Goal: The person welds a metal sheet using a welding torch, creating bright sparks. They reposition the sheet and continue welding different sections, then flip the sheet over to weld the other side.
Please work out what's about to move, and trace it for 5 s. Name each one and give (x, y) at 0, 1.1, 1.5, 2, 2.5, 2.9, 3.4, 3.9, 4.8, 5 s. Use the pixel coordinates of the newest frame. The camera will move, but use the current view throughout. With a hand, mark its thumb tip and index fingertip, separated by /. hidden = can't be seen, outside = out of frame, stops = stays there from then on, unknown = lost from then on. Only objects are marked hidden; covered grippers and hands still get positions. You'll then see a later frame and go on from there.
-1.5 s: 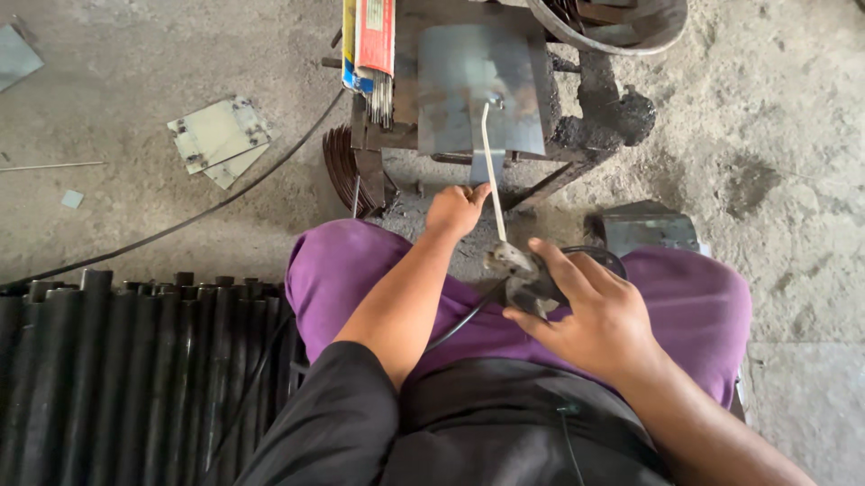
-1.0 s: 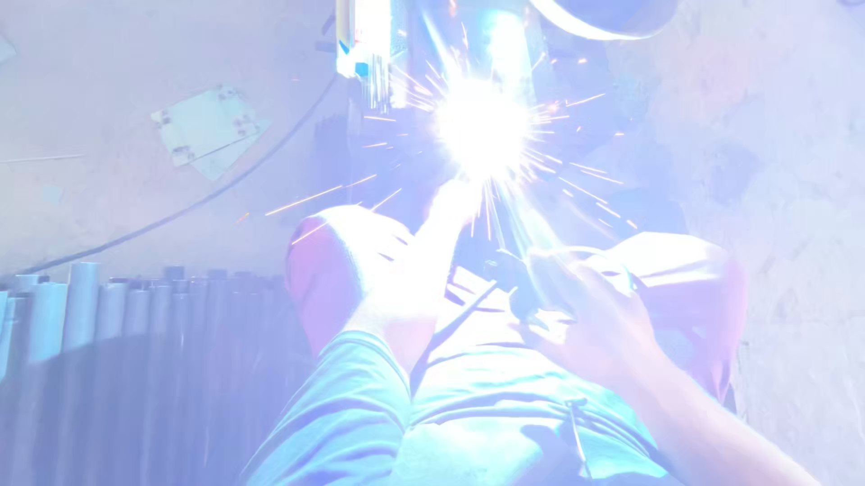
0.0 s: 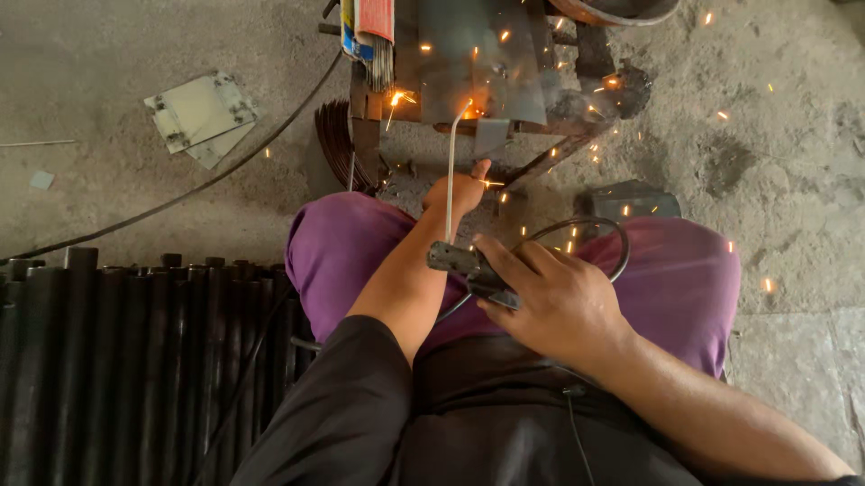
welding electrode holder with rod: (470, 269) (464, 263) (462, 263) (458, 263) (462, 265) (458, 265) (454, 251) (448, 223) (444, 212) (444, 212)
left hand: (484, 160)/(463, 195) (486, 157)/(466, 184) (486, 156)/(468, 181) (483, 155)/(462, 185) (483, 160)/(463, 186) (498, 203)/(489, 207) (510, 218)/(506, 204) (503, 196)/(510, 170) (527, 204)/(531, 186) (526, 205)/(530, 189)
right hand: (486, 308)/(480, 239) (484, 305)/(475, 237) (482, 306)/(474, 235) (481, 302)/(471, 232) (479, 307)/(471, 237) (480, 308)/(469, 236) (474, 287)/(466, 224) (460, 265)/(451, 186) (456, 256)/(446, 181) (456, 247)/(444, 178)

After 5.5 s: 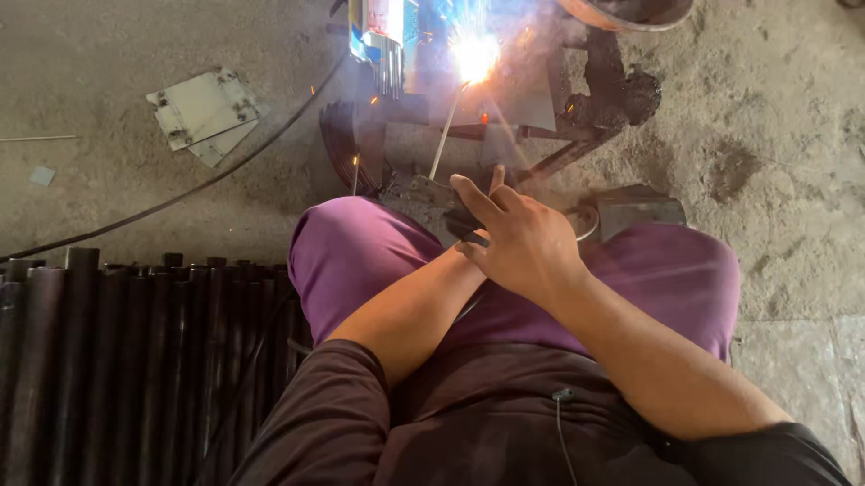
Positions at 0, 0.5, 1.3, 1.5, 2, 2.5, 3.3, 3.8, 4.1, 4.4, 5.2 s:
welding electrode holder with rod: (453, 209) (454, 209) (450, 215) (449, 216) (450, 215) (734, 189) (671, 206) (653, 208) (651, 211) (648, 216) (657, 208)
left hand: (530, 210)/(535, 194) (530, 212)/(534, 199) (527, 221)/(530, 211) (529, 221)/(532, 212) (505, 231)/(504, 224) (486, 231)/(483, 224) (480, 231)/(471, 213) (468, 226)/(466, 222) (469, 223)/(467, 216) (469, 225)/(467, 216) (467, 218)/(465, 197)
right hand: (461, 250)/(455, 175) (465, 253)/(461, 180) (464, 255)/(457, 182) (462, 255)/(454, 184) (462, 254)/(458, 180) (705, 197)/(737, 173) (642, 216)/(665, 195) (625, 218)/(657, 188) (618, 223)/(656, 190) (613, 227)/(665, 186) (617, 228)/(654, 194)

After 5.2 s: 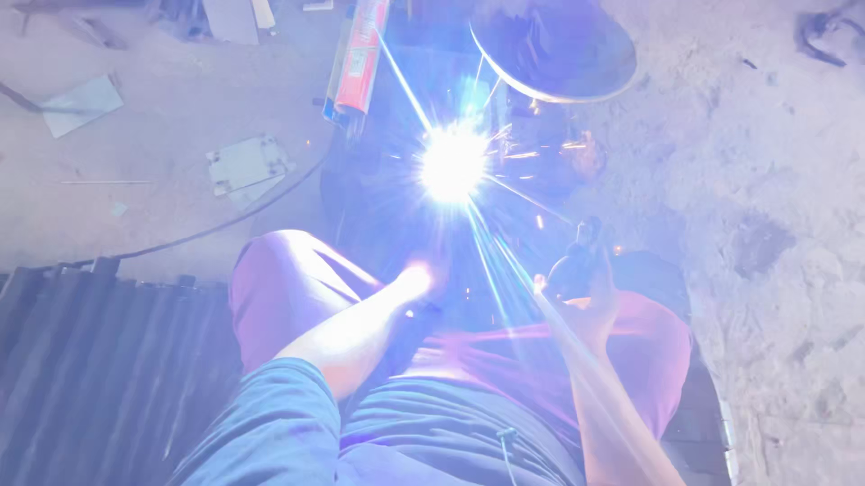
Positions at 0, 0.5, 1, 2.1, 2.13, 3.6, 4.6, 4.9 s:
welding electrode holder with rod: (582, 262) (576, 265) (576, 264) (569, 264) (570, 264) (550, 268) (567, 264) (556, 262)
left hand: (441, 268)/(443, 249) (444, 269)/(433, 228) (442, 268)/(438, 267) (432, 285)/(430, 281) (431, 285)/(429, 281) (432, 283)/(431, 281) (441, 259)/(433, 233) (434, 260)/(427, 226)
right hand: (543, 280)/(578, 248) (538, 277)/(564, 260) (539, 276)/(570, 249) (535, 282)/(576, 244) (534, 282)/(585, 244) (520, 286)/(561, 240) (529, 281)/(580, 252) (525, 278)/(572, 249)

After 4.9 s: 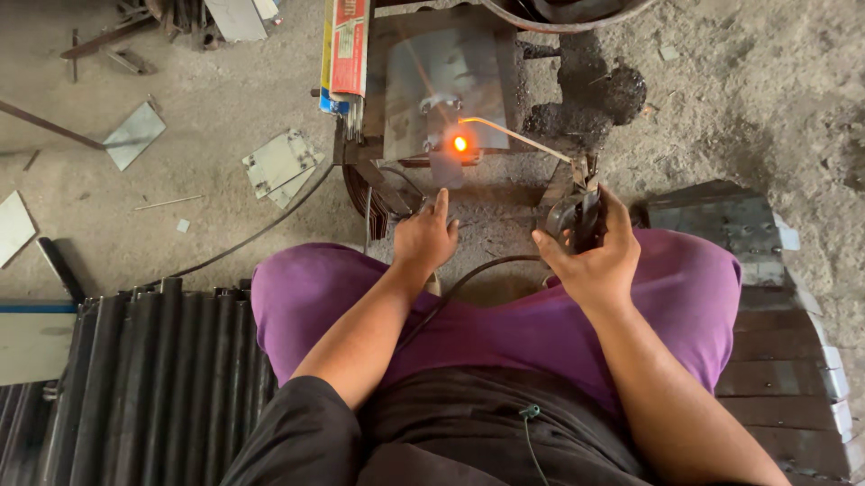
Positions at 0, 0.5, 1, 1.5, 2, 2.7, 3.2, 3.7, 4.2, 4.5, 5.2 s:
welding electrode holder with rod: (576, 209) (579, 211) (571, 215) (570, 218) (572, 217) (571, 222) (582, 194) (367, 270) (376, 256) stops
left hand: (455, 223)/(441, 188) (457, 221)/(442, 185) (455, 222)/(441, 190) (457, 222)/(441, 189) (460, 221)/(445, 190) (460, 220)/(447, 191) (473, 224)/(459, 218) (493, 222)/(484, 206) (491, 189)/(484, 171) (491, 178)/(484, 160) (485, 168)/(482, 153)
right hand: (541, 234)/(593, 190) (540, 235)/(571, 199) (532, 237)/(586, 186) (529, 238)/(577, 193) (534, 241)/(581, 193) (533, 241)/(578, 199) (540, 220)/(577, 177) (381, 288)/(362, 246) (387, 278)/(373, 237) (385, 275)/(369, 234) (383, 271)/(370, 232)

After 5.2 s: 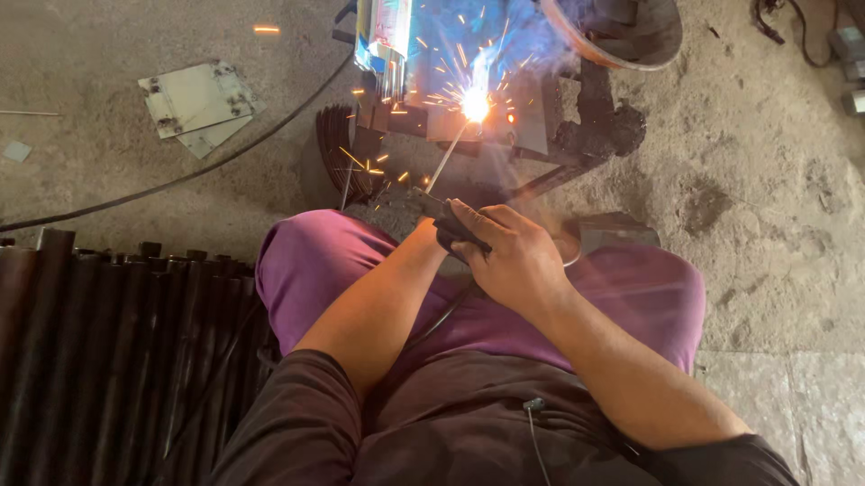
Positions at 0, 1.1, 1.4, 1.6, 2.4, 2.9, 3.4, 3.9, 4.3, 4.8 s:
welding electrode holder with rod: (449, 223) (450, 223) (450, 221) (458, 218) (701, 128) (661, 130) (642, 136) (630, 128) stops
curved metal sheet with bracket: (489, 82) (489, 82) (489, 82) (489, 82) (478, 91) (487, 101) (522, 91) (567, 79) stops
left hand: (489, 164)/(485, 149) (492, 163)/(491, 148) (507, 172)/(515, 159) (492, 206)/(494, 195) (447, 180)/(462, 188) (362, 153)/(383, 181) (354, 116)/(360, 139) (355, 137)/(355, 134) (358, 132)/(351, 133) (341, 124)/(332, 122)
right hand: (455, 246)/(453, 202) (459, 248)/(454, 202) (459, 246)/(454, 198) (466, 241)/(461, 192) (721, 115)/(704, 107) (630, 152)/(673, 115) (601, 155)/(656, 126) (597, 151)/(646, 118) (599, 151)/(638, 120) (595, 151)/(637, 120)

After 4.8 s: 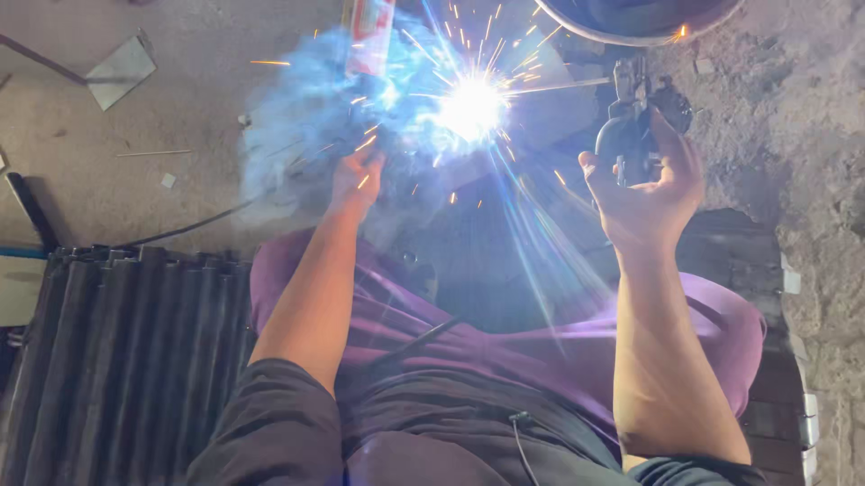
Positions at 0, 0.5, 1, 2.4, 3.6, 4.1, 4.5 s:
welding electrode holder with rod: (627, 132) (609, 138) (613, 140) (850, 294) (731, 380) hidden hidden
curved metal sheet with bracket: (492, 100) (492, 100) (492, 100) (492, 100) (552, 142) (789, 233) (721, 232)
left hand: (381, 158)/(378, 156) (382, 155)/(383, 156) (381, 157)/(382, 155) (457, 353)/(476, 338) (434, 152)/(432, 164) (595, 87)/(586, 102) (531, 30)/(540, 66)
right hand: (587, 162)/(634, 121) (572, 171)/(629, 124) (575, 169)/(629, 126) outside/(843, 266) (735, 361)/(734, 371) (742, 248)/(683, 246) (725, 253)/(694, 241)

